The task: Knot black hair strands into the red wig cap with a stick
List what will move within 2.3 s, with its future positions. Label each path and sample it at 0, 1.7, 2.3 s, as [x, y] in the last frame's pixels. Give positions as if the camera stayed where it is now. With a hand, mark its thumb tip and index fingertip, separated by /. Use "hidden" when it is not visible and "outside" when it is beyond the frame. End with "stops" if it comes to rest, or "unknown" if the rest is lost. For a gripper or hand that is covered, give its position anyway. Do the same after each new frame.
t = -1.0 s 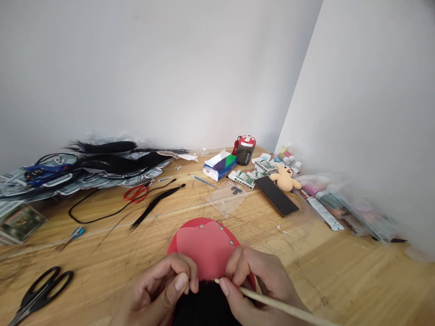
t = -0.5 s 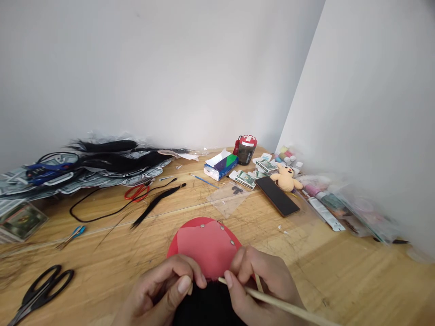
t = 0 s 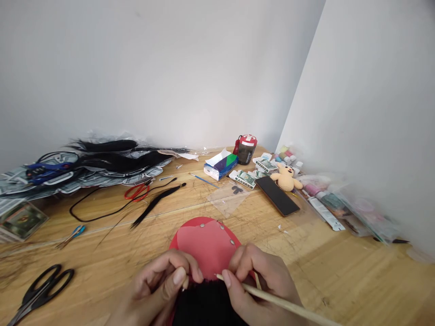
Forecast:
long wooden hook stick: [279, 302] [275, 301] outside
left hand: [191, 264]/[194, 282] [186, 277]/[194, 287] [198, 273]/[199, 219]
right hand: [229, 268]/[243, 291] [207, 264]/[205, 277] [217, 258]/[216, 292]

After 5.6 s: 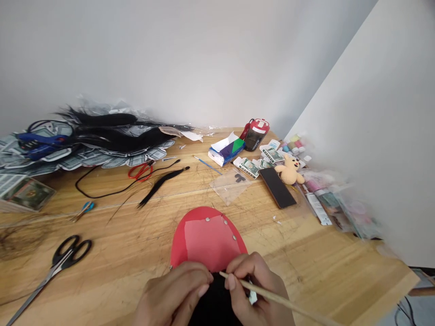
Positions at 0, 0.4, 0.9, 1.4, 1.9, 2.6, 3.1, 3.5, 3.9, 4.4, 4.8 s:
long wooden hook stick: [277, 300] [312, 282] [300, 270] [289, 258] [282, 248] [284, 252] [282, 252] [283, 251] [286, 250] [280, 247] [278, 247]
left hand: [207, 283]/[212, 286] [209, 271]/[212, 289] [206, 269]/[209, 286] [201, 282]/[210, 286] [188, 298]/[209, 295] [206, 263]/[210, 279] [207, 262]/[210, 279] [204, 267]/[209, 281] [193, 288]/[210, 284] [192, 299]/[204, 301] [201, 302]/[219, 323]
right hand: [234, 274]/[236, 284] [232, 267]/[236, 282] [230, 264]/[235, 280] [231, 258]/[234, 274] [232, 254]/[236, 270] [232, 256]/[235, 266] [229, 257]/[234, 267] [230, 257]/[234, 266] [235, 258]/[236, 265] [237, 255]/[235, 262] [237, 251]/[235, 263]

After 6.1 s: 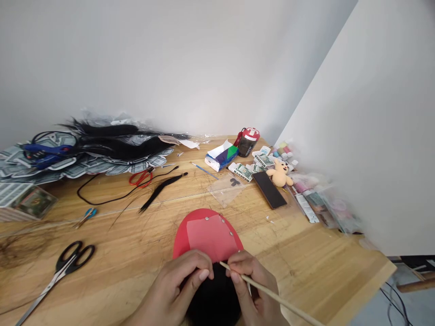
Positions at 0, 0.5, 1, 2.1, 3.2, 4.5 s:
long wooden hook stick: [271, 293] [249, 301] [234, 293] [237, 295] stops
left hand: [207, 266]/[210, 282] [207, 265]/[209, 284] [208, 269]/[210, 286] [207, 270]/[210, 283] [205, 266]/[204, 284] [198, 257]/[201, 277]
right hand: [234, 272]/[228, 278] [231, 281]/[223, 284] [234, 279]/[226, 293] [232, 279]/[227, 291] [235, 279]/[227, 289] [229, 277]/[224, 287]

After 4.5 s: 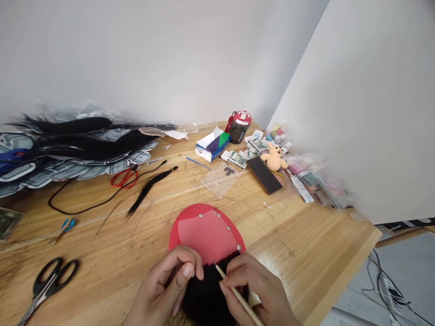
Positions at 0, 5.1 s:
long wooden hook stick: [240, 297] [261, 298]
right hand: [229, 278]/[225, 291] [225, 269]/[227, 281]

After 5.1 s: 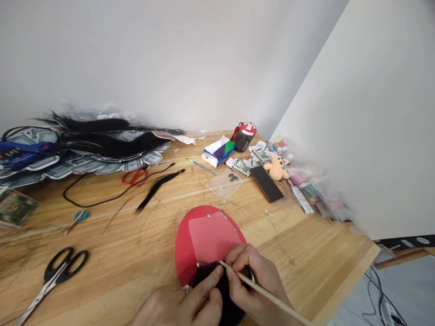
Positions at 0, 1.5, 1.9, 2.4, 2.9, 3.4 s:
long wooden hook stick: [266, 293] [296, 271] [292, 265] [289, 260] [290, 263] [290, 264]
right hand: [231, 266]/[235, 276] [229, 258]/[235, 266] [230, 253]/[221, 248] [225, 252]/[221, 263] [225, 252]/[221, 266] [225, 253]/[225, 267]

